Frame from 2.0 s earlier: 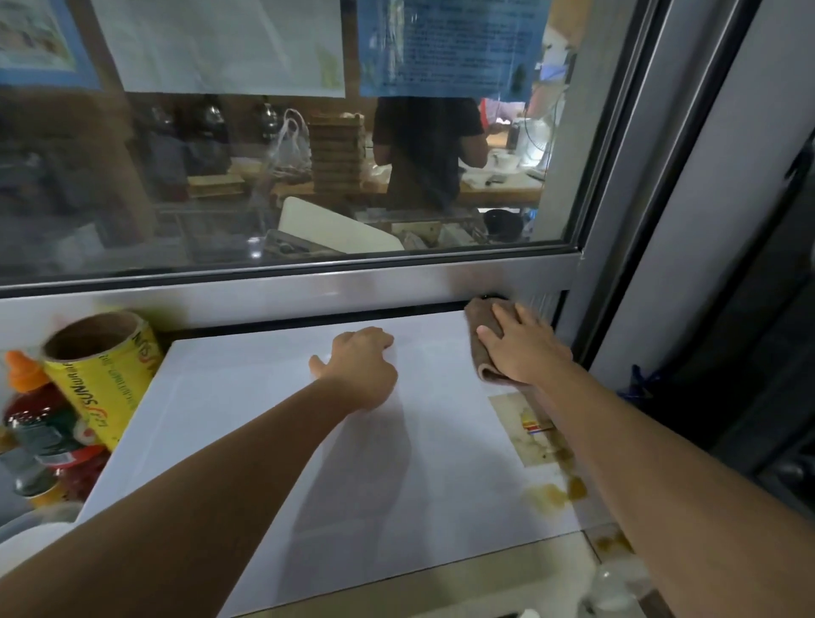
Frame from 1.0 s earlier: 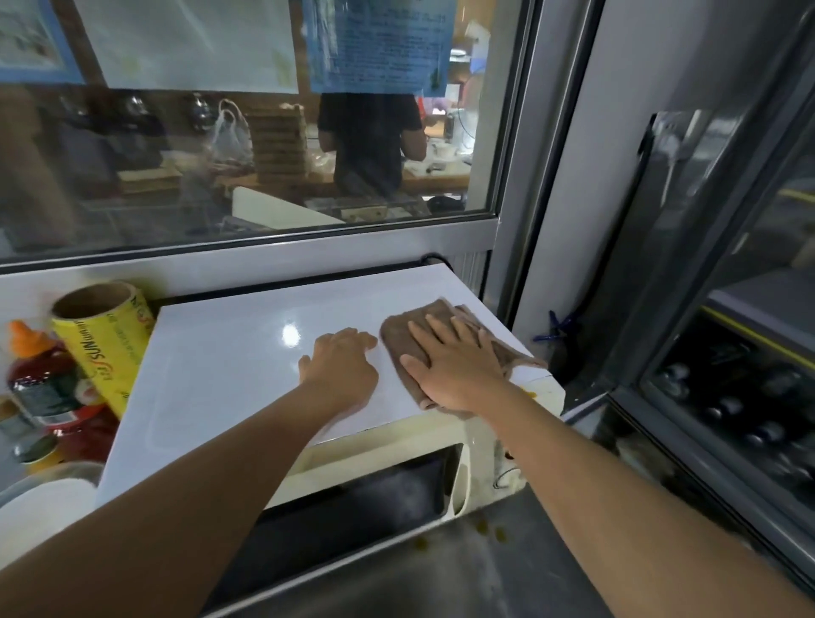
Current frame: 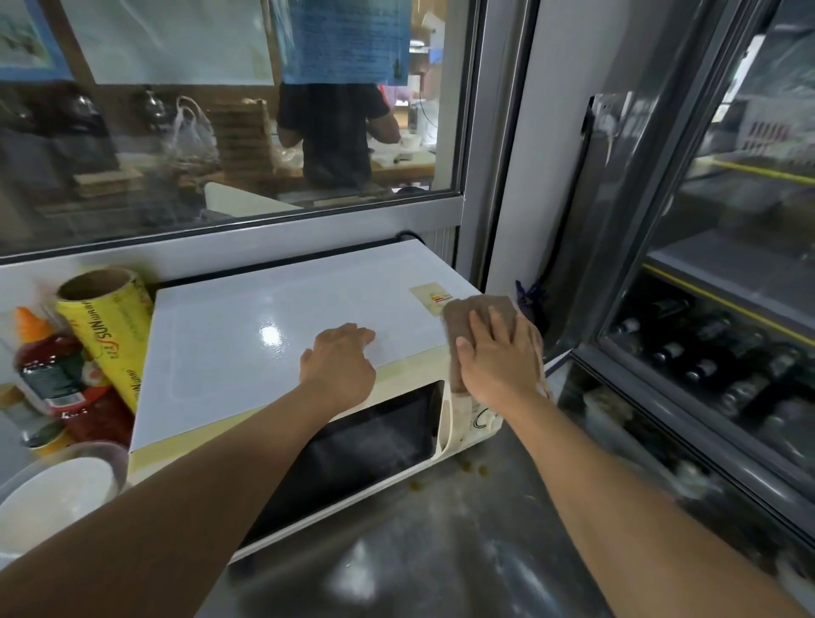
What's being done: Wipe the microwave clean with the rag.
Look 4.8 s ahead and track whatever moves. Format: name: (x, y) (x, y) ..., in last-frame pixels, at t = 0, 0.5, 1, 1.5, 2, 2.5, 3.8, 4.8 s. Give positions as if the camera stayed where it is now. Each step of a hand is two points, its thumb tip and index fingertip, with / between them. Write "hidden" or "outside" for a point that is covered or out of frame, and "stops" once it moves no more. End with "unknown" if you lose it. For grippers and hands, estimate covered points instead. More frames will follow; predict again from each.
brown cleaning rag: (486, 334) (488, 339) (466, 311) (428, 271) (416, 257) (447, 281) (505, 360) (490, 438)
left hand: (354, 357)/(371, 330) (361, 355)/(375, 320) (404, 297)/(409, 277) (403, 270)/(403, 252) (401, 268)/(399, 246) (416, 282)/(409, 263) (475, 338)/(471, 315) (478, 337)/(471, 317)
right hand: (463, 332)/(473, 305) (477, 334)/(485, 307) (459, 289)/(457, 268) (425, 256)/(420, 241) (413, 242)/(409, 229) (444, 267)/(438, 249) (522, 345)/(512, 327) (496, 410)/(487, 404)

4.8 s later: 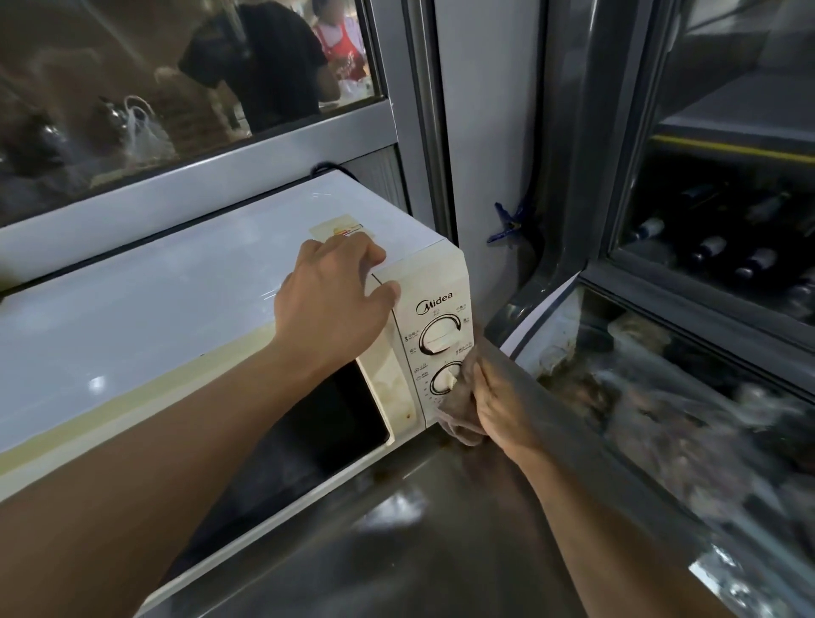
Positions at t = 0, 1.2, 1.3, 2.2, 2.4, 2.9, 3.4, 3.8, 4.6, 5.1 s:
brown cleaning rag: (462, 405) (472, 346) (470, 325) (452, 308) (432, 333) (447, 315) (450, 289) (439, 293) (360, 339) (373, 373)
left hand: (389, 272)/(379, 246) (389, 273)/(377, 249) (390, 274)/(378, 250) (377, 277)/(378, 248) (363, 283)/(376, 253) (362, 282)/(373, 248) (357, 288)/(376, 254) (272, 321)/(309, 289) (236, 332)/(275, 293) (237, 331)/(273, 292)
right hand: (465, 367)/(454, 362) (466, 316)/(448, 314) (464, 302)/(454, 311) (447, 315)/(453, 294) (418, 356)/(414, 334) (448, 320)/(449, 311) (454, 296)/(455, 270) (453, 293)/(450, 270) (367, 362)/(356, 343) (377, 388)/(375, 363)

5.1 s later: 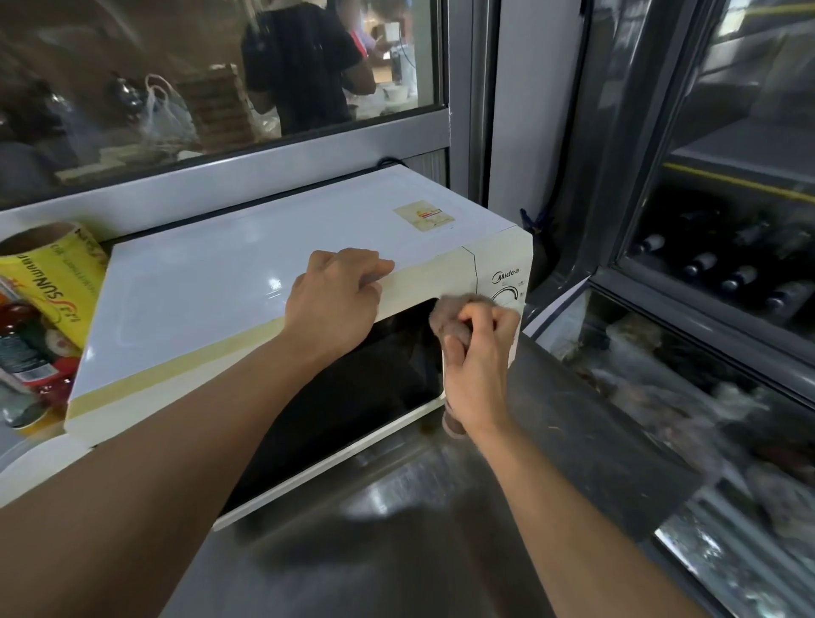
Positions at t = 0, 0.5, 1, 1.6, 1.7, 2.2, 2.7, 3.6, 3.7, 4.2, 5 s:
brown cleaning rag: (455, 326) (465, 356) (457, 341) (452, 391) (452, 371) (455, 380) (479, 345) (477, 341) (482, 338) (489, 339) (481, 359)
left hand: (363, 279)/(387, 252) (363, 276)/(390, 253) (363, 276)/(390, 252) (363, 278)/(390, 253) (364, 276)/(391, 253) (363, 278)/(391, 253) (369, 275)/(390, 259) (414, 271)/(432, 247) stops
right hand: (455, 339)/(458, 318) (450, 366)/(466, 353) (446, 350)/(464, 335) (450, 383)/(460, 380) (453, 361)/(466, 360) (443, 376)/(465, 371) (484, 347)/(496, 320) (462, 372)/(477, 329) (471, 356)/(486, 327) (486, 347)/(478, 342) (486, 365)/(481, 348)

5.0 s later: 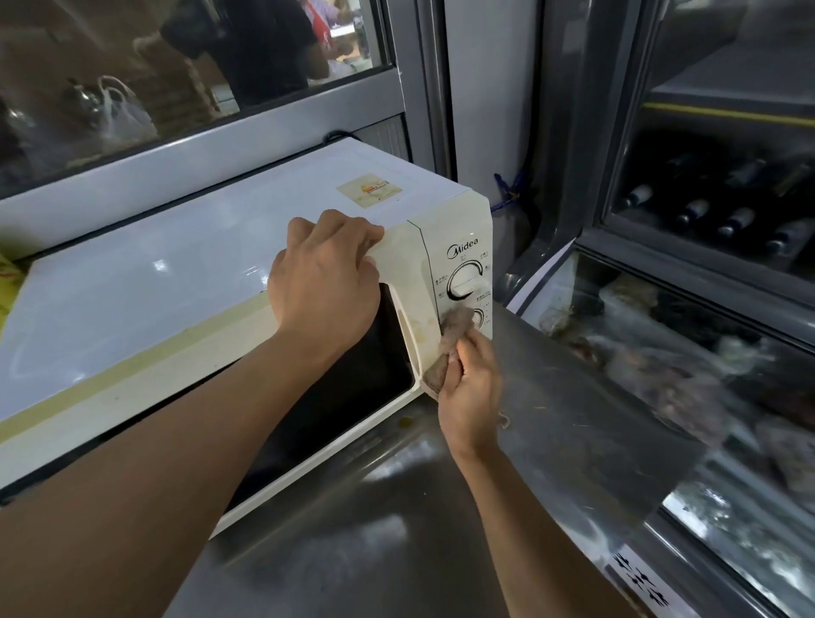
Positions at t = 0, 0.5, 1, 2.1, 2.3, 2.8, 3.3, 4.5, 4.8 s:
brown cleaning rag: (451, 344) (450, 330) (443, 386) (438, 381) (446, 398) (488, 321) (486, 358) (471, 380) (440, 395)
right hand: (455, 350)/(450, 332) (452, 341)/(452, 309) (455, 381)/(455, 364) (437, 369)/(442, 361) (475, 371)/(467, 375) (487, 309)/(484, 298) (487, 329)/(488, 320) (494, 342)/(498, 333) (456, 367)/(459, 363)

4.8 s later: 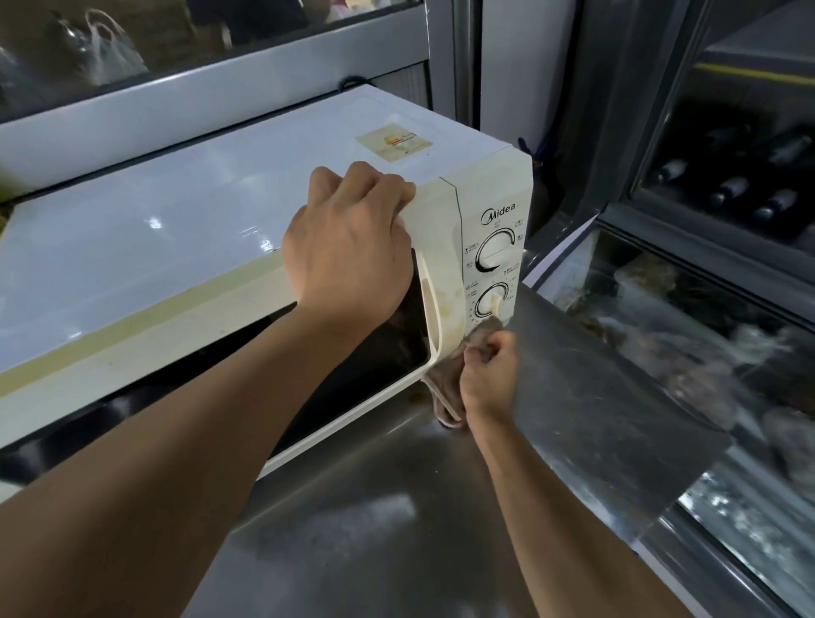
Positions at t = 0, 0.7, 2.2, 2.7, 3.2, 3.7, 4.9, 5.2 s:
brown cleaning rag: (456, 372) (415, 400) (372, 430) (371, 432) (228, 516) (176, 552) (48, 470) (139, 487)
left hand: (380, 211)/(402, 182) (291, 255)/(338, 211) outside/(48, 342) outside/(13, 353) outside outside outside outside
right hand: (474, 344)/(478, 340) (433, 367)/(435, 366) (382, 398)/(385, 393) (381, 395)/(376, 388) (248, 491)/(225, 484) (180, 512)/(175, 517) (79, 494)/(0, 462) (177, 502)/(102, 500)

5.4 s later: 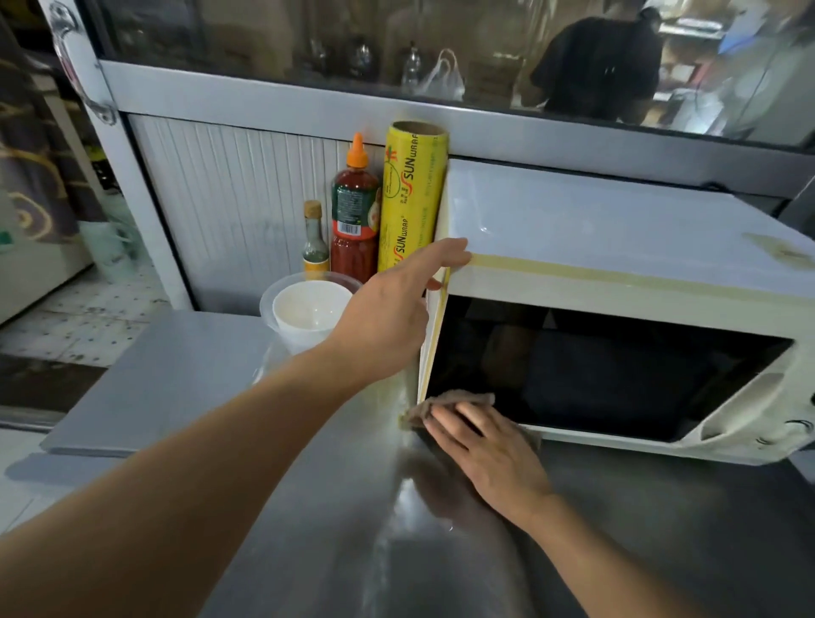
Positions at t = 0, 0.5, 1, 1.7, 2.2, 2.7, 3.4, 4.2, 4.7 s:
brown cleaning rag: (446, 408) (516, 337) (550, 333) (620, 341) (576, 411) (594, 426) (727, 360) (693, 400) (600, 439)
left hand: (405, 303)/(464, 243) (452, 292)/(469, 238) (470, 286)/(472, 245) (471, 284)/(476, 256) (467, 282)/(470, 261) (465, 282)/(464, 253) (461, 281)/(460, 251) (463, 285)/(465, 255) (462, 281)/(458, 250)
right hand: (465, 440)/(433, 407) (525, 381)/(503, 334) (573, 373)/(543, 325) (640, 373)/(612, 326) (581, 434)/(571, 402) (598, 444)/(587, 418) (751, 379)/(751, 342) (678, 404)/(720, 366) (598, 464)/(598, 439)

